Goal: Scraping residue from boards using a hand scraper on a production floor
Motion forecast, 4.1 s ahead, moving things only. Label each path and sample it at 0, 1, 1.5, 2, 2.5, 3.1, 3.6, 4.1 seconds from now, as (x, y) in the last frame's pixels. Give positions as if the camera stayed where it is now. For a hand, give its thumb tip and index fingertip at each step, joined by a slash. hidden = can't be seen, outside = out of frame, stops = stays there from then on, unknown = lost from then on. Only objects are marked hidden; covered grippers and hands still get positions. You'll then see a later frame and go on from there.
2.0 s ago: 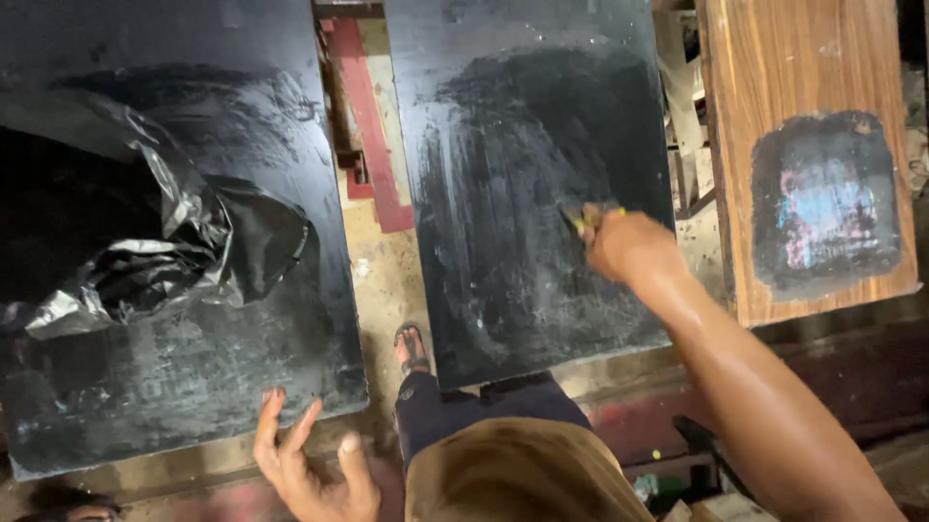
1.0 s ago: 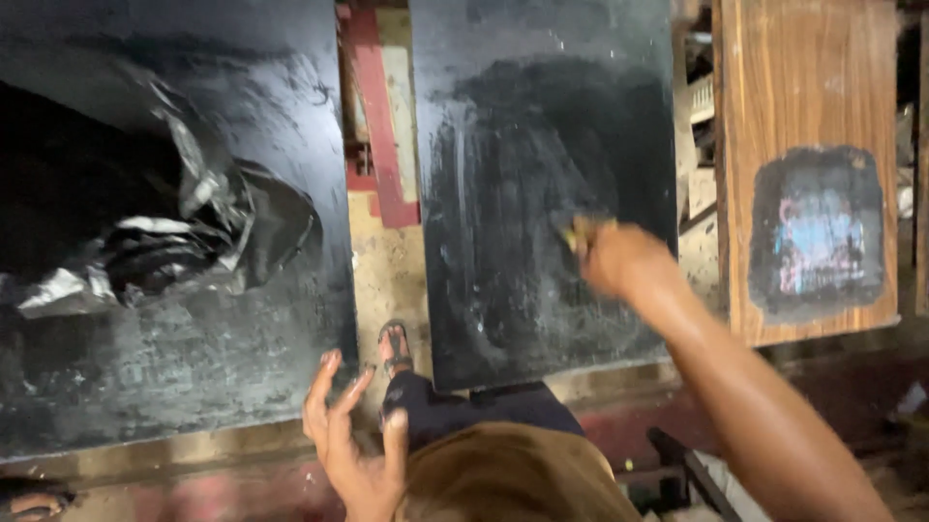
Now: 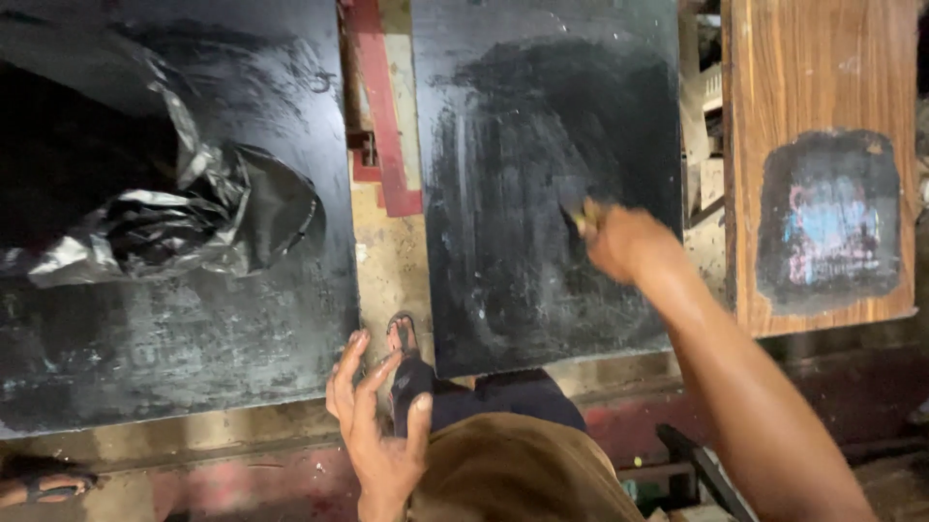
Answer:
hand scraper with yellow handle: (581, 220) (626, 262) (608, 198) (579, 158) (552, 217) (530, 336) (517, 143) (572, 258)
left hand: (421, 393)/(399, 358) (432, 388)/(410, 355) (441, 387)/(418, 356) (442, 394)/(419, 359) (423, 405)/(402, 369) (386, 398)/(374, 363) (407, 381)/(394, 348) (557, 210)/(544, 195)
right hand: (589, 225)/(592, 203) (619, 275)/(609, 244) (600, 207)/(598, 183) (576, 182)/(569, 160) (545, 235)/(539, 206) (520, 344)/(515, 307) (514, 180)/(514, 129) (570, 290)/(589, 206)

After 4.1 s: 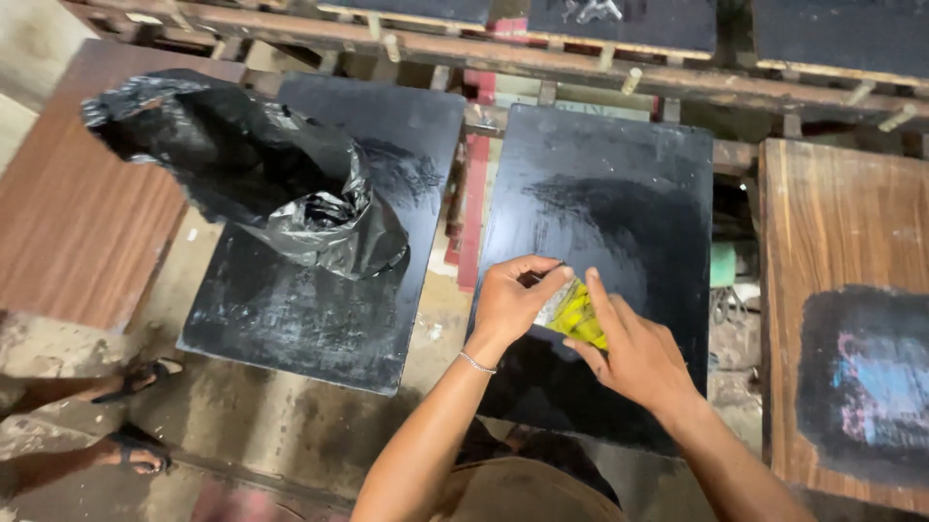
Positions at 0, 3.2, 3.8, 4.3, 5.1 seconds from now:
hand scraper with yellow handle: (575, 312) outside (921, 490) (884, 508) (822, 439)
black plastic bag: (254, 171) (757, 233) (678, 305) (670, 312) (649, 301)
left hand: (568, 273)/(562, 263) (782, 298)/(782, 260) (757, 302)/(706, 265) (679, 337)/(652, 323) (553, 446)/(546, 409)
right hand: (573, 342)/(589, 271) outside (915, 509)/outside (875, 518)/(889, 475) (846, 488)/(805, 454)

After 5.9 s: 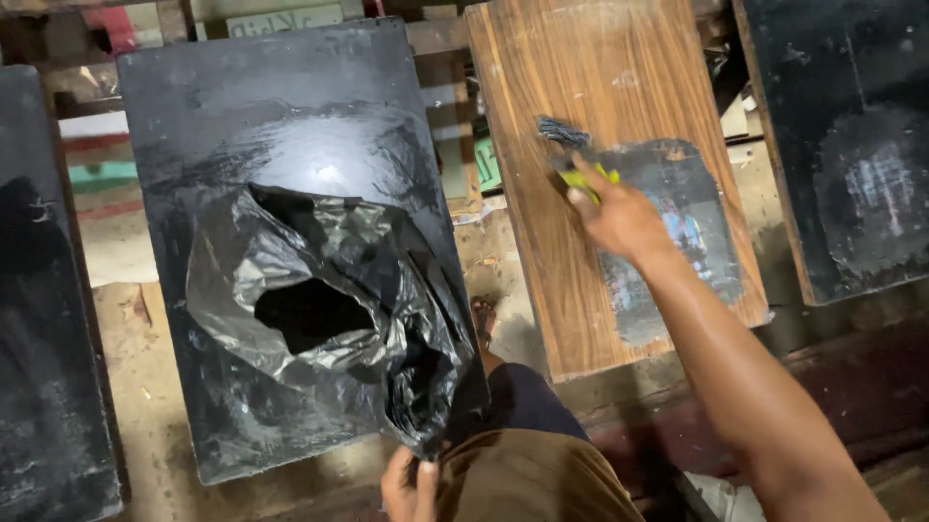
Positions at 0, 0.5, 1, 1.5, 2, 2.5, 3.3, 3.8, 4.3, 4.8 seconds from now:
hand scraper with yellow handle: (581, 175) (652, 375) (626, 282) (600, 216) (611, 204) (643, 249) (698, 367) (667, 288) (669, 280) (651, 224)
left hand: (426, 458)/(440, 449) (493, 455)/(501, 452) (518, 409)/(530, 412) (527, 383)/(544, 384) (599, 270)/(579, 255) (612, 218)/(607, 198) (687, 377)/(688, 409) (656, 301)/(667, 311) (646, 308)/(653, 320) (628, 238)/(645, 255)
right hand: (574, 193)/(576, 156) (645, 404)/(650, 368) (620, 301)/(617, 277) (616, 233)/(600, 207) (616, 227)/(608, 182) (643, 282)/(645, 217) (702, 400)/(689, 358) (688, 325)/(664, 283) (671, 316)/(652, 275) (655, 258)/(634, 230)

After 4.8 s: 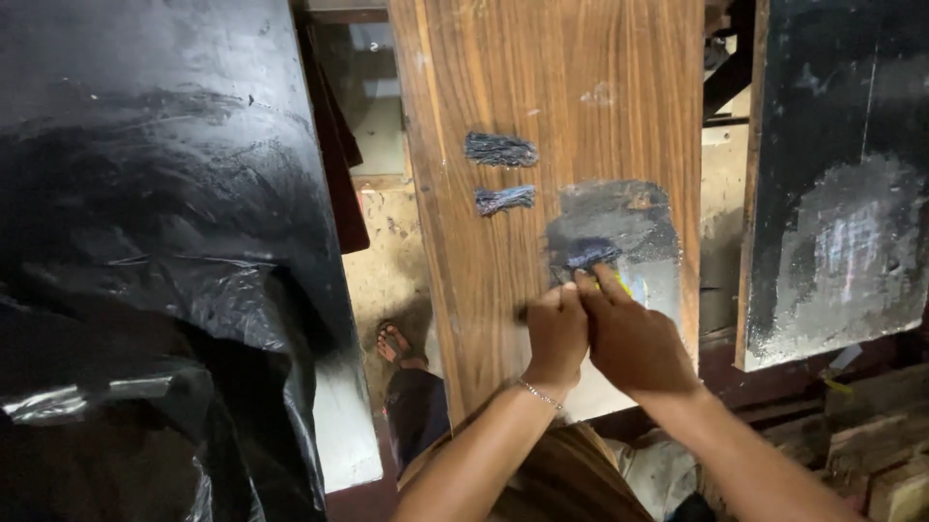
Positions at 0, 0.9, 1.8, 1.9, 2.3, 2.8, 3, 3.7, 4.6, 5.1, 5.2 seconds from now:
hand scraper with yellow handle: (598, 278) (618, 315) (567, 268) (565, 227) (589, 292) (637, 364) (653, 412) (659, 302) (615, 230) (705, 367) (706, 410)
left hand: (570, 288)/(586, 308) (554, 191)/(563, 208) (549, 272)/(562, 279) (547, 234)/(557, 243) (564, 254)/(559, 259) (549, 207)/(536, 183) (518, 200)/(533, 155) (534, 259)/(528, 233) (595, 186)/(609, 158) (549, 219)/(562, 198) (559, 229)/(564, 212)
right hand: (593, 327)/(577, 285) (626, 345)/(616, 302) (576, 328)/(560, 291) (567, 295)/(561, 263) (588, 329)/(578, 284) (626, 398)/(633, 355) (646, 443)/(658, 403) (651, 338)/(642, 312) (638, 277)/(607, 239) (697, 398)/(699, 355) (697, 433)/(706, 392)

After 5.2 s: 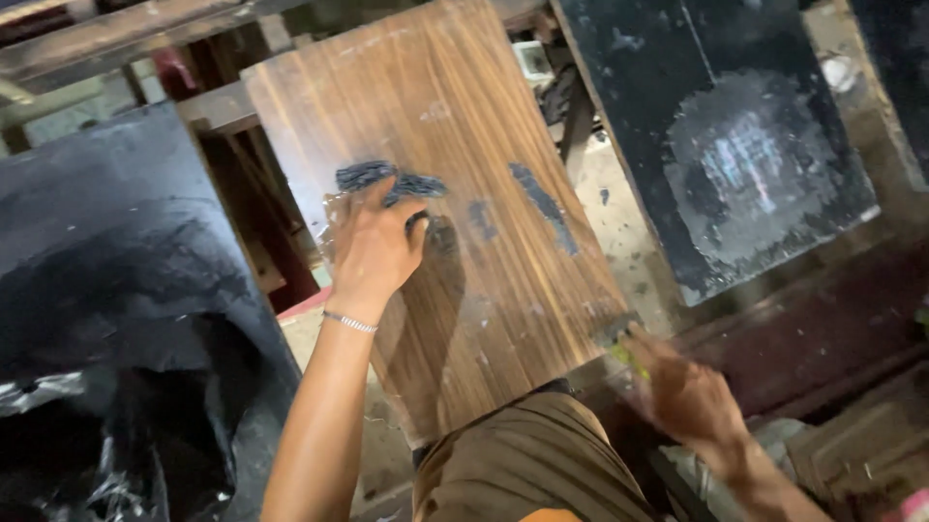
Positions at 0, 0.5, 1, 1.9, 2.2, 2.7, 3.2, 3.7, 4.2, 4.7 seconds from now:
hand scraper with yellow handle: (624, 348) (567, 227) (448, 149) (651, 342) (618, 340) (520, 322) (501, 309) (460, 285) (443, 267) (455, 249)
left hand: (420, 223)/(424, 209) (404, 270)/(396, 245) (401, 145)/(383, 121) (394, 203)/(402, 186) (399, 218)/(399, 196) (396, 284)/(386, 260) (402, 357)/(392, 333) (398, 367)/(387, 342) (394, 368)/(373, 342) (401, 365)/(378, 339)
right hand: (618, 372)/(623, 333) (586, 255)/(564, 238) (485, 174)/(444, 158) (666, 368)/(646, 347) (647, 375)/(614, 356) (530, 354)/(502, 327) (511, 344)/(489, 320) (475, 321)/(463, 295) (458, 293)/(474, 292) (478, 295)/(454, 253)

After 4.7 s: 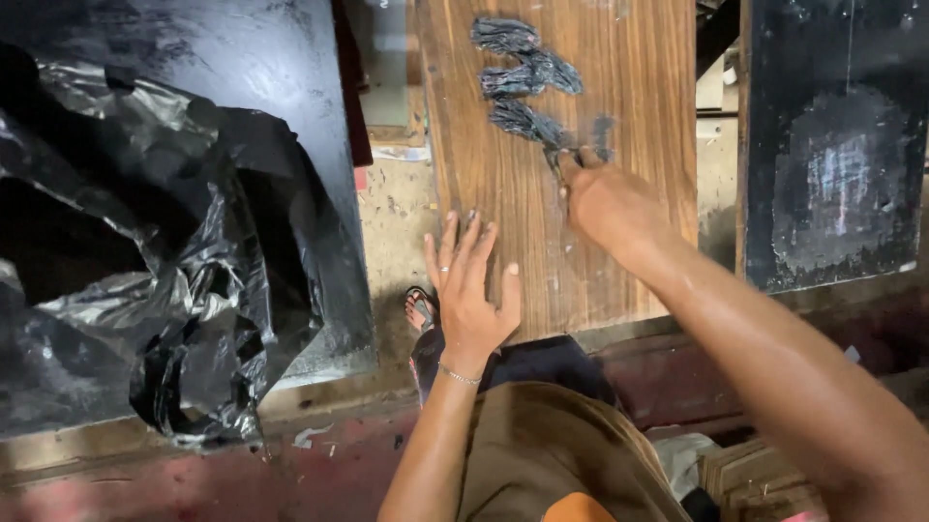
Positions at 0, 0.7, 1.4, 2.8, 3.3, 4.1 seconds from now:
hand scraper with yellow handle: (569, 165) (629, 194) (613, 148) (564, 95) (557, 77) (271, 134)
clump of dark gray residue: (523, 75) (523, 75) (523, 75) (531, 112) (483, 102) (91, 210)
left hand: (512, 260)/(495, 224) (511, 262)/(497, 224) (516, 257)/(499, 221) (583, 104)/(536, 47) (496, 67)/(510, 38) (10, 177)/(39, 140)
right hand: (577, 221)/(562, 171) (618, 226)/(616, 207) (611, 172)/(631, 170) (577, 135)/(552, 87) (592, 116)/(551, 32) (214, 154)/(231, 151)

